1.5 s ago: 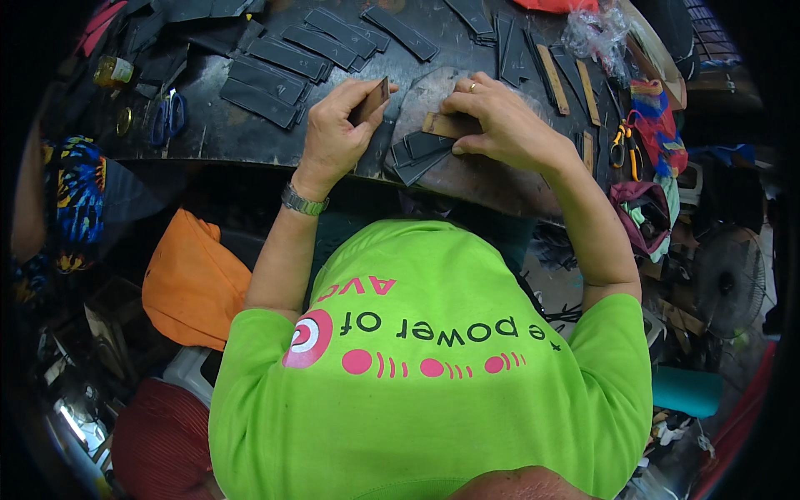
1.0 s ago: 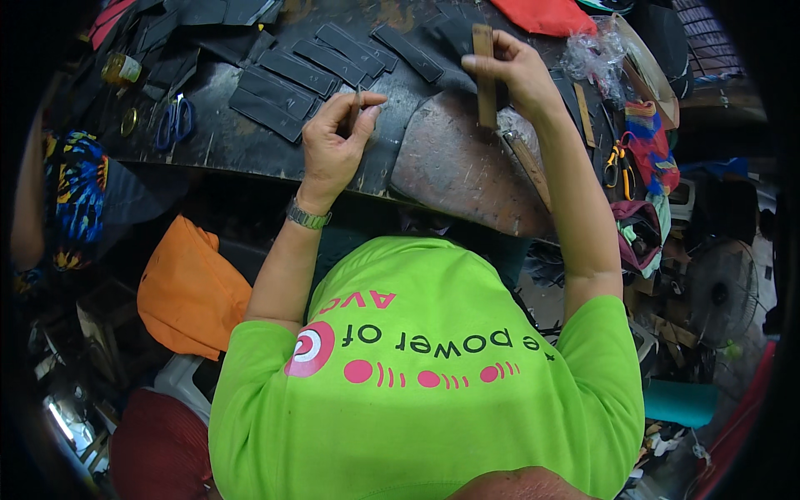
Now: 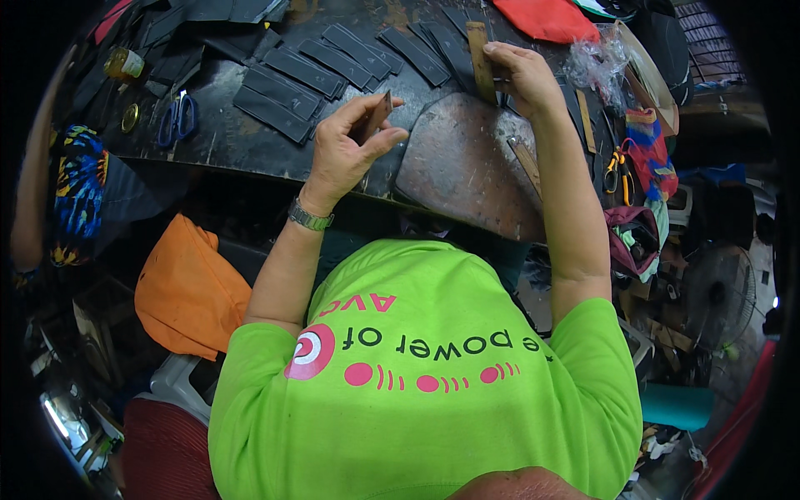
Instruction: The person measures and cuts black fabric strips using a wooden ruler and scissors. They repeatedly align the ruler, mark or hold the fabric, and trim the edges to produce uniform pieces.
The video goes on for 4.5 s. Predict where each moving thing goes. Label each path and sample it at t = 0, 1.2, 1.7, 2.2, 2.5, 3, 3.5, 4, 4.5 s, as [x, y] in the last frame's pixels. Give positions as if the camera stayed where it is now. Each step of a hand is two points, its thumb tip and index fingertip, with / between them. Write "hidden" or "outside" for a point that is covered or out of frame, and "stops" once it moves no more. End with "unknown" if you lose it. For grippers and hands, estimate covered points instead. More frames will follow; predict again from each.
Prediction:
tan wooden ruler strip: [376, 117] [440, 35] [444, 35] [432, 113] [373, 127] [361, 143] stops
tan wooden ruler strip: [481, 62] [495, 99] [490, 100] [466, 111] [401, 110] [386, 129] [392, 130] stops
tan wooden ruler strip: [526, 165] [526, 165] [526, 165] [526, 165] [532, 179] [517, 174] [504, 164] [455, 57] [459, 55]
left hand: [399, 124]/[395, 103] [431, 16]/outside [438, 9]/outside [474, 81]/[471, 76] [393, 79]/[392, 78] [375, 101]/[373, 98] [380, 105]/[378, 99] stops
right hand: [482, 45]/[475, 45] [511, 86]/[505, 76] [507, 85]/[500, 75] [494, 95]/[490, 78] [534, 170]/[544, 154] [521, 173]/[524, 166] [512, 159]/[513, 150] [457, 47]/[453, 34] [461, 46]/[459, 32]

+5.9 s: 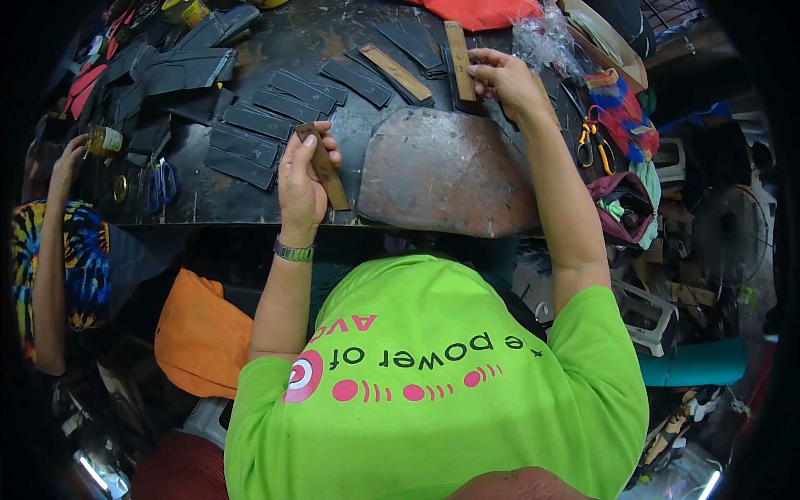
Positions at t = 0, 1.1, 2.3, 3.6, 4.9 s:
tan wooden ruler strip: [322, 166] [344, 120] [453, 83] stops
tan wooden ruler strip: [459, 60] [428, 56] stops
tan wooden ruler strip: [552, 191] [552, 191] [553, 173] [482, 156] [433, 154]
stack of black fabric strips: [554, 183] [554, 183] [554, 183] [481, 178] [431, 149]
left hand: [307, 136]/[324, 124] [290, 131]/[309, 109] [324, 142]/[331, 125] [419, 180]/[416, 139] [401, 155]/[399, 130]
right hand: [467, 67]/[463, 55] [354, 123]/[353, 120] [554, 174]/[567, 173] [488, 184]/[486, 165] [562, 116]/[568, 114]

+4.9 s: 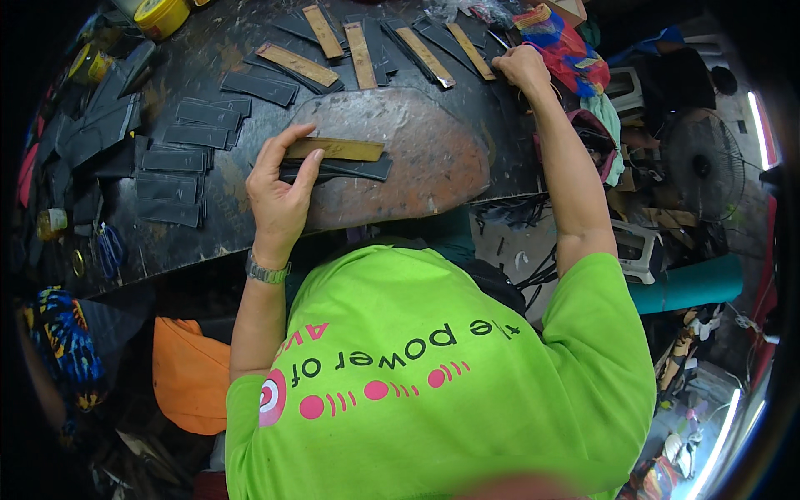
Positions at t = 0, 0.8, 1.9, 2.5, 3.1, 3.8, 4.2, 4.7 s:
tan wooden ruler strip: [334, 150] [330, 130] [324, 135] [368, 205] [386, 202] [336, 188] [324, 194] [323, 194]
black fabric strip: hidden hidden [402, 139] [392, 146] [398, 146] [356, 177] [363, 182] [362, 181]
thin marking pen: [500, 41] [519, 55] [438, 181] hidden hidden hidden hidden hidden
left hand: [317, 152]/[309, 127] [324, 123]/[321, 96] [328, 127]/[321, 117] [374, 182]/[368, 166] [366, 170]/[369, 155] [308, 192]/[307, 172] [323, 206]/[323, 189] [322, 208]/[328, 184]
right hand: [496, 63]/[503, 60] [529, 33]/[531, 25] [426, 118]/[428, 104] [428, 164]/[423, 153] [460, 180]/[452, 172] [423, 153]/[411, 141] [407, 164]/[392, 152] [404, 164]/[388, 152]

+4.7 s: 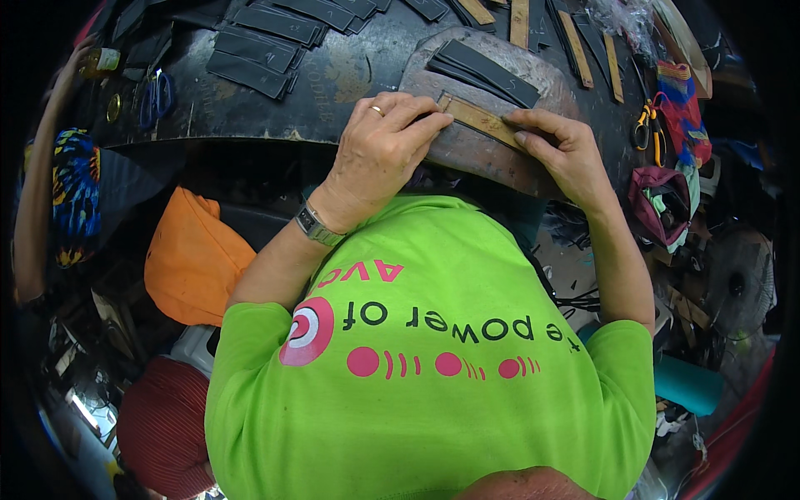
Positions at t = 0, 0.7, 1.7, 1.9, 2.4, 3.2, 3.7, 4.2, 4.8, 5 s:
tan wooden ruler strip: [482, 121] [488, 124] [482, 120] [462, 111] [458, 113] [489, 120] [565, 101] [565, 101] [580, 95] [577, 94]
black fabric strip: [478, 130] [486, 135] hidden hidden hidden hidden [558, 120] [556, 105] stops
black fabric strip: hidden hidden hidden hidden hidden hidden [496, 70] [483, 148] [479, 135] [474, 134]
thin marking pen: hidden [579, 127] [506, 86] [495, 88] [480, 105] hidden hidden hidden hidden hidden
left hand: [426, 136]/[447, 116] [422, 143]/[454, 118] [440, 164]/[456, 125] [444, 168]/[459, 125] [441, 171]/[457, 126] [471, 73]/[481, 51] [473, 65]/[475, 45] [444, 135]/[460, 124] [446, 115]/[456, 99] [435, 112]/[441, 92]
right hand: [523, 135]/[512, 115] [605, 112]/[587, 88] [501, 88]/[496, 77] [474, 104]/[471, 91] [466, 112]/[460, 100] [514, 142]/[522, 120] [573, 125]/[577, 123] [574, 123]/[577, 123] [593, 114]/[591, 110] [589, 117]/[587, 110]

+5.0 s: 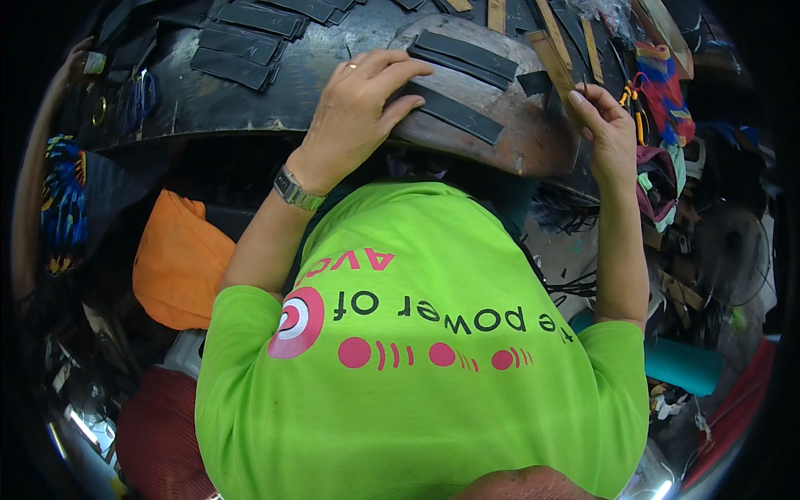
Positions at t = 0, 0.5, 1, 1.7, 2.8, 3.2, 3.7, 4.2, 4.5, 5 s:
tan wooden ruler strip: [556, 75] [461, 115] [454, 111] [455, 103] [528, 42] [560, 49] [466, 47] [449, 60] [489, 110] [469, 113]
black fabric strip: [455, 114] [408, 93] [446, 119] [452, 123] [482, 94] [484, 85] [498, 115] [459, 102] [461, 108] [459, 118]
thin marking pen: hidden hidden hidden hidden [537, 61] [528, 59] [518, 57] [534, 94] [542, 113] hidden
left hand: [416, 96]/[420, 76] [390, 127]/[397, 109] [397, 130]/[408, 102] [403, 115]/[400, 82] [460, 112]/[462, 58] [439, 110]/[436, 43] [438, 120]/[439, 100] [402, 132]/[399, 116] [426, 93]/[440, 58] [410, 113]/[416, 93]
right hand: [569, 96]/[567, 90] [483, 123]/[478, 102] [476, 120]/[471, 99] [501, 126]/[497, 108] [512, 81]/[519, 71] [534, 73]/[532, 69] [504, 88]/[501, 74] [503, 80]/[499, 72] [526, 131]/[521, 114] [510, 125]/[500, 106]

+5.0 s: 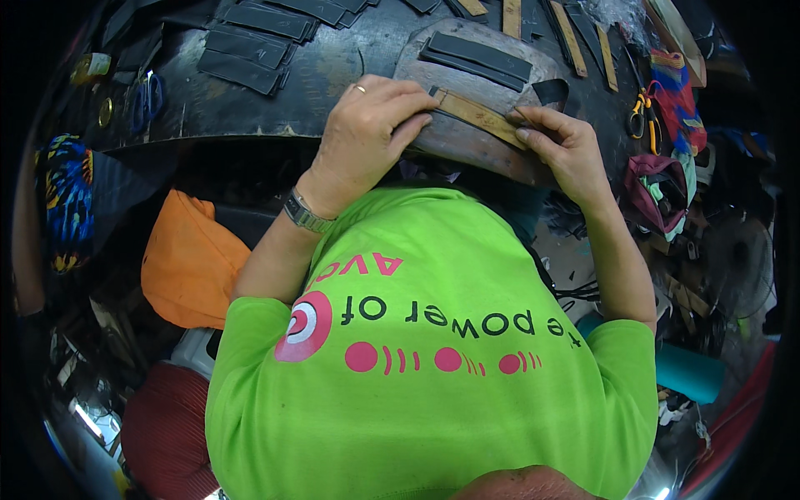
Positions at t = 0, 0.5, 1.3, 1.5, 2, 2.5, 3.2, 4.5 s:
tan wooden ruler strip: [482, 120] [477, 116] [479, 117] [478, 118] [475, 117] [476, 118] [468, 114] [444, 117]
thin marking pen: hidden hidden hidden hidden hidden [594, 112] [487, 83] [448, 106]
left hand: [424, 120]/[430, 100] [421, 121]/[431, 105] [418, 129]/[433, 106] [418, 134]/[434, 108] [448, 186]/[469, 129] [446, 182]/[490, 130] [441, 181]/[478, 127] [435, 170]/[464, 129]
right hand: [523, 133]/[514, 113] [522, 127]/[512, 108] [523, 134]/[519, 110] [526, 144]/[526, 120] [524, 144]/[525, 124] [596, 106]/[566, 96] [480, 91]/[468, 77] [449, 101]/[446, 91]

